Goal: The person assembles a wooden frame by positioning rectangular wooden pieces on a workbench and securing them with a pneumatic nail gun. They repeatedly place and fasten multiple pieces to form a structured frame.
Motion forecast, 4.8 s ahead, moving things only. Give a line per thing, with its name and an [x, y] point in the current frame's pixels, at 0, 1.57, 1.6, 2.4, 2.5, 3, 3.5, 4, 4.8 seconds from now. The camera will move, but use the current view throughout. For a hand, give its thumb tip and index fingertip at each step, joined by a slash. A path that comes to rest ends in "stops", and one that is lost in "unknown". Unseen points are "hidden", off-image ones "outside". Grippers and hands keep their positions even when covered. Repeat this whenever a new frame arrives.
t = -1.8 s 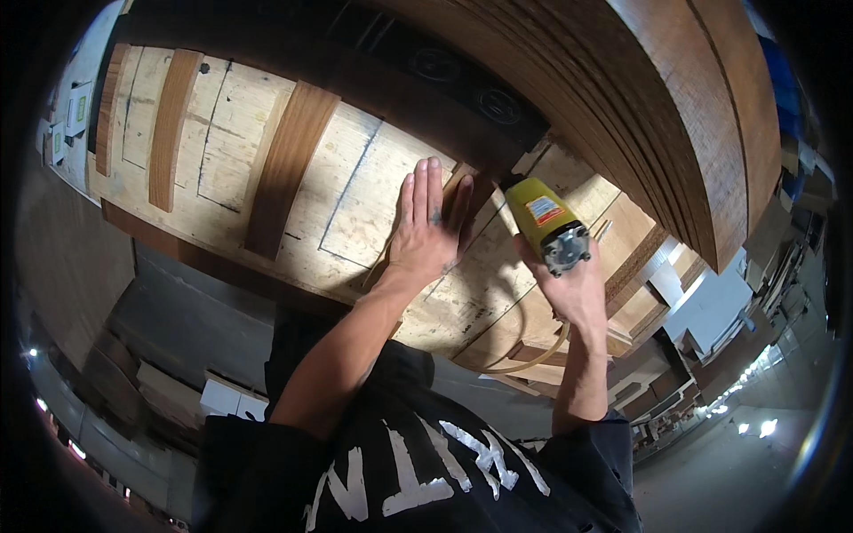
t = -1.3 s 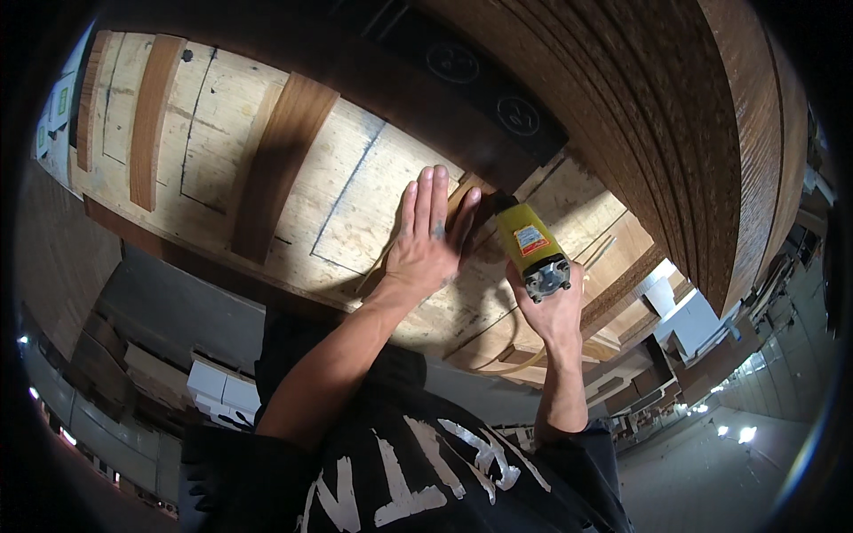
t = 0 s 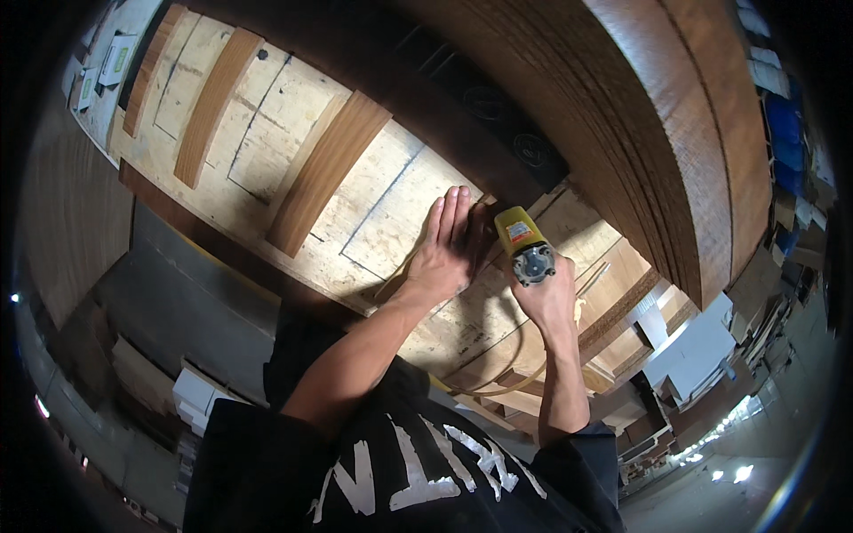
yellow pneumatic nail gun: [522, 243] [431, 169] [431, 168] [418, 143] [416, 143] [396, 152] [411, 154] [320, 105] [293, 60]
left hand: [478, 249]/[477, 206] [367, 182]/[348, 135] [366, 181]/[348, 135] [365, 175]/[350, 133] [365, 174]/[349, 132] [367, 164]/[354, 117] [258, 100]/[233, 62] [263, 115]/[242, 75] [247, 121]/[252, 84]
right hand: [516, 270]/[524, 257] [402, 185]/[430, 184] [400, 184]/[429, 184] [388, 167]/[415, 159] [387, 170]/[417, 153] [370, 172]/[396, 155] [388, 175]/[406, 167] [291, 128]/[321, 124] [262, 82]/[293, 74]

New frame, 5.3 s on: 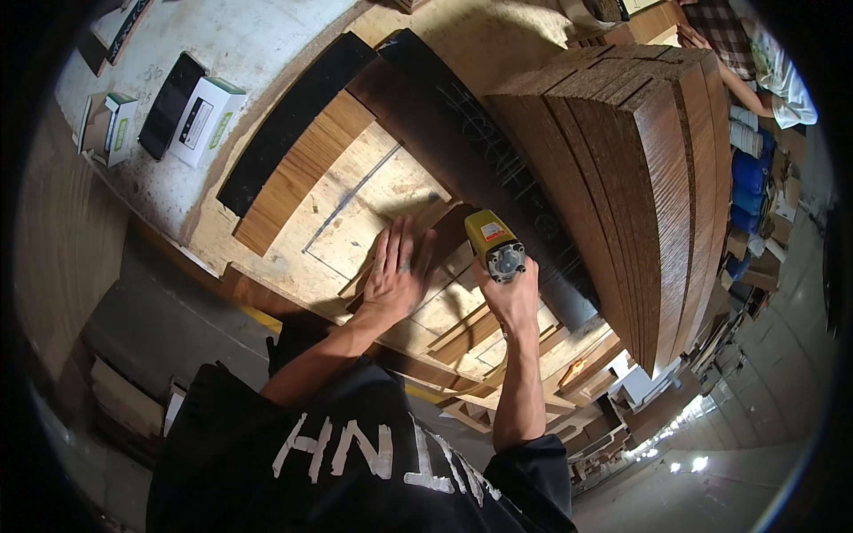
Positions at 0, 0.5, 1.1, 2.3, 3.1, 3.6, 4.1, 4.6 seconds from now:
yellow pneumatic nail gun: [494, 244] [475, 258] [484, 266] [451, 234] [457, 238] [456, 238] [419, 185] [400, 166]
left hand: [431, 268]/[429, 230] [435, 262]/[429, 222] [346, 171]/[346, 120] [236, 236]/[239, 229] [254, 231]/[225, 217] [354, 158]/[316, 94] [356, 160]/[353, 107] [358, 167]/[353, 114]
right hand: [476, 262]/[491, 250] [455, 279]/[476, 263] [466, 281]/[479, 275] [433, 255]/[454, 244] [437, 258]/[455, 246] [435, 260]/[455, 246] [400, 221]/[424, 186] [377, 194]/[398, 165]

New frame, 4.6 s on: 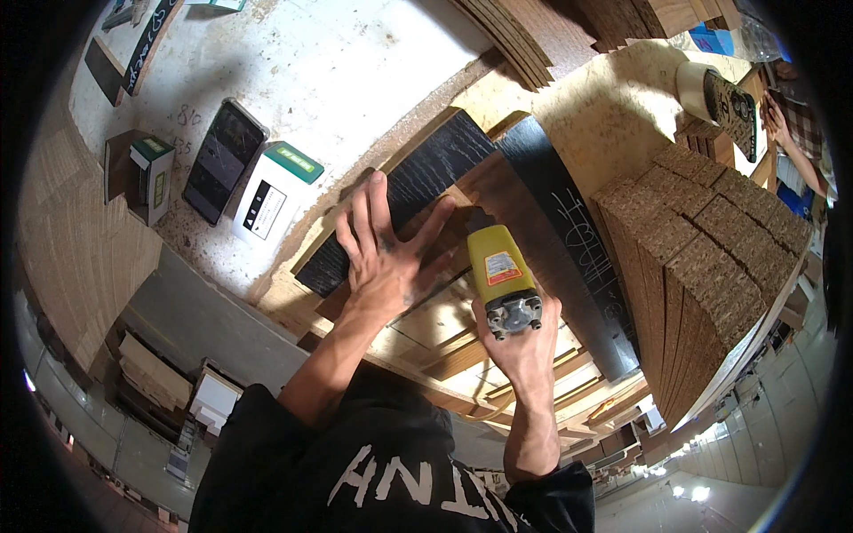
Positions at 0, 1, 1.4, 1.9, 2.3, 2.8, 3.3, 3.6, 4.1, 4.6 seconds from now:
yellow pneumatic nail gun: [503, 276] [492, 254] [520, 365] [525, 436] [564, 414] [557, 424] stops
long brown wooden rail: [407, 377] [407, 377] [407, 377] [441, 391] [453, 383] [464, 389] [459, 375] [458, 368] [462, 377] [466, 387]
left hand: [450, 252]/[451, 201] [446, 249]/[449, 198] [448, 232]/[450, 179] [309, 287]/[269, 267] [357, 330]/[310, 304] [341, 307]/[319, 280] [392, 345]/[356, 323] [486, 410]/[498, 398] [503, 408]/[531, 405] [500, 407]/[525, 405]
right hand: [478, 304]/[499, 272] [472, 288]/[491, 257] [499, 378]/[522, 353] [510, 440]/[530, 427] [551, 410]/[566, 410] [517, 408]/[532, 402] [523, 398]/[537, 393] [522, 401]/[536, 392] [519, 404]/[533, 390] [518, 409]/[532, 391]

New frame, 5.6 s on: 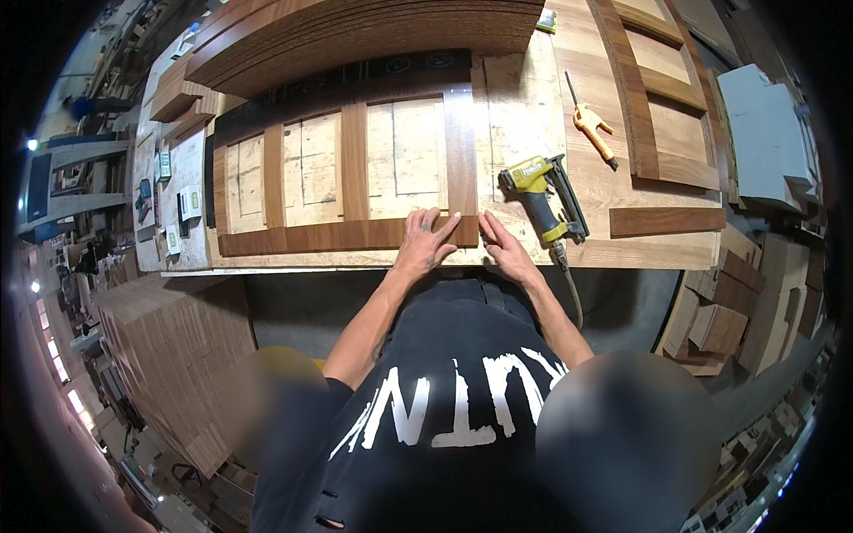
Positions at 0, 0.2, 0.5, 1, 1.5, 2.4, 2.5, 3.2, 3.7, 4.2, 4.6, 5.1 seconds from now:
yellow pneumatic nail gun: [542, 199] [542, 199] [542, 199] [539, 190] [532, 212] [507, 234] [508, 234] [495, 230] [490, 227] [469, 234] [408, 219] [395, 235]
long brown wooden rail: [346, 236] [347, 234] [347, 234] [342, 237] [342, 239] [343, 241] [343, 241] [342, 239] [343, 239] [330, 238] [323, 239] [319, 242]
left hand: [454, 249]/[459, 216] [454, 249]/[460, 217] [454, 249]/[459, 217] [457, 248]/[462, 216] [463, 249]/[466, 216] [462, 251]/[468, 219] [463, 251]/[468, 218] [460, 251]/[461, 216] [455, 251]/[454, 213] [367, 253]/[356, 215] [368, 254]/[364, 218] [366, 258]/[362, 221]
right hand: [491, 250]/[486, 211] [490, 251]/[485, 212] [491, 250]/[485, 213] [526, 201]/[550, 169] [519, 226]/[531, 219] [504, 253]/[511, 238] [503, 252]/[511, 238] [492, 248]/[499, 233] [493, 243]/[500, 232] [457, 248]/[471, 240] [401, 236]/[418, 232] [389, 250]/[398, 236]

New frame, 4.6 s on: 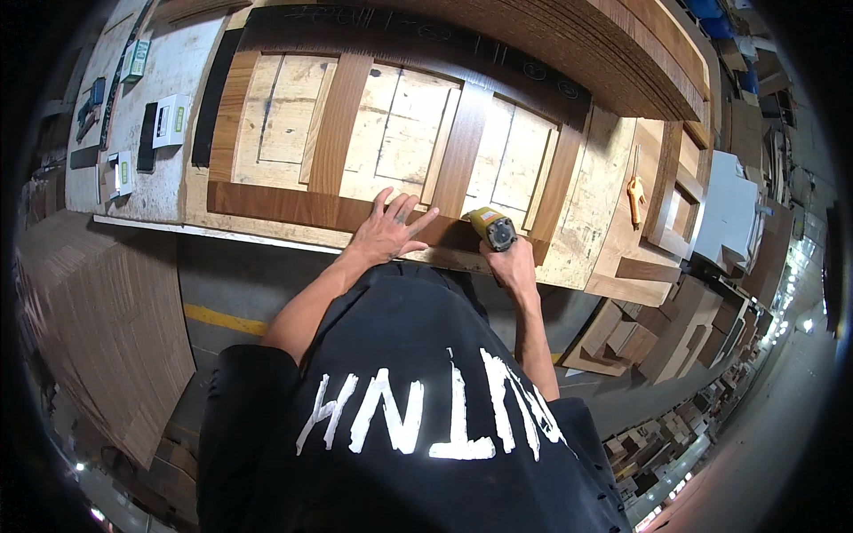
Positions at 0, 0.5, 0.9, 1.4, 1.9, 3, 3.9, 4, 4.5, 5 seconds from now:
yellow pneumatic nail gun: [492, 228] [481, 243] [468, 248] [472, 246] [463, 242] [396, 211] [365, 220] stops
long brown wooden rail: [371, 217] [364, 219] [362, 222] [364, 221] [362, 219] [349, 214] [338, 213] stops
left hand: [425, 247]/[437, 209] [422, 251]/[436, 213] [421, 251]/[437, 214] [422, 250]/[437, 213] [418, 249]/[438, 212] [325, 226]/[326, 186] [320, 231]/[326, 194] stops
right hand: [486, 244]/[495, 242] [477, 259]/[482, 244] [471, 266]/[475, 246] [476, 262]/[483, 249] [463, 258]/[470, 242] [401, 233]/[406, 214] [374, 242]/[375, 213] [371, 248]/[370, 217] [365, 240]/[369, 219] [367, 239]/[375, 218]

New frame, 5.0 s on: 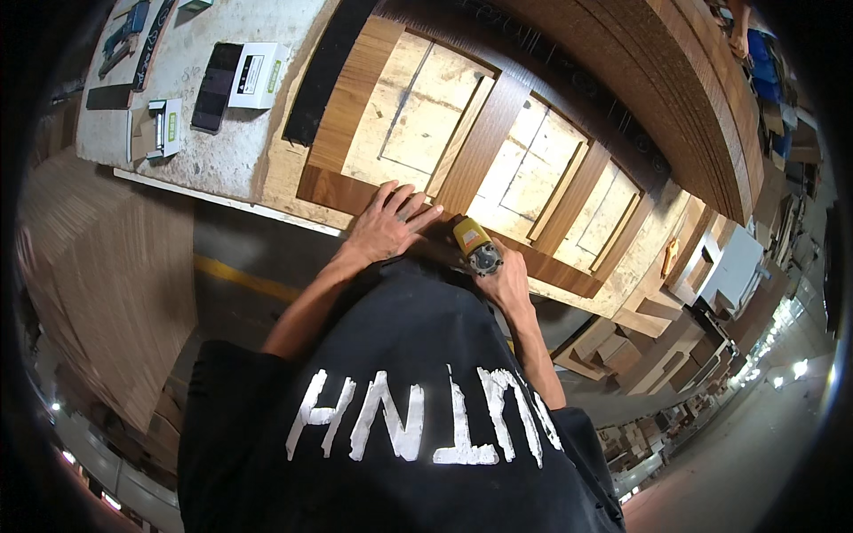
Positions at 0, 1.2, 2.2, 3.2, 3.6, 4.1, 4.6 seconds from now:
yellow pneumatic nail gun: [475, 245] [480, 244] [417, 227] [374, 182] [373, 199] stops
left hand: [419, 238]/[440, 207] [424, 233]/[436, 192] [337, 203]/[318, 154] stops
right hand: [479, 263]/[486, 242] [473, 262]/[481, 244] [413, 250]/[420, 230] [366, 205]/[381, 188] [364, 222]/[375, 197] [362, 227]/[370, 199] [363, 228]/[376, 191]

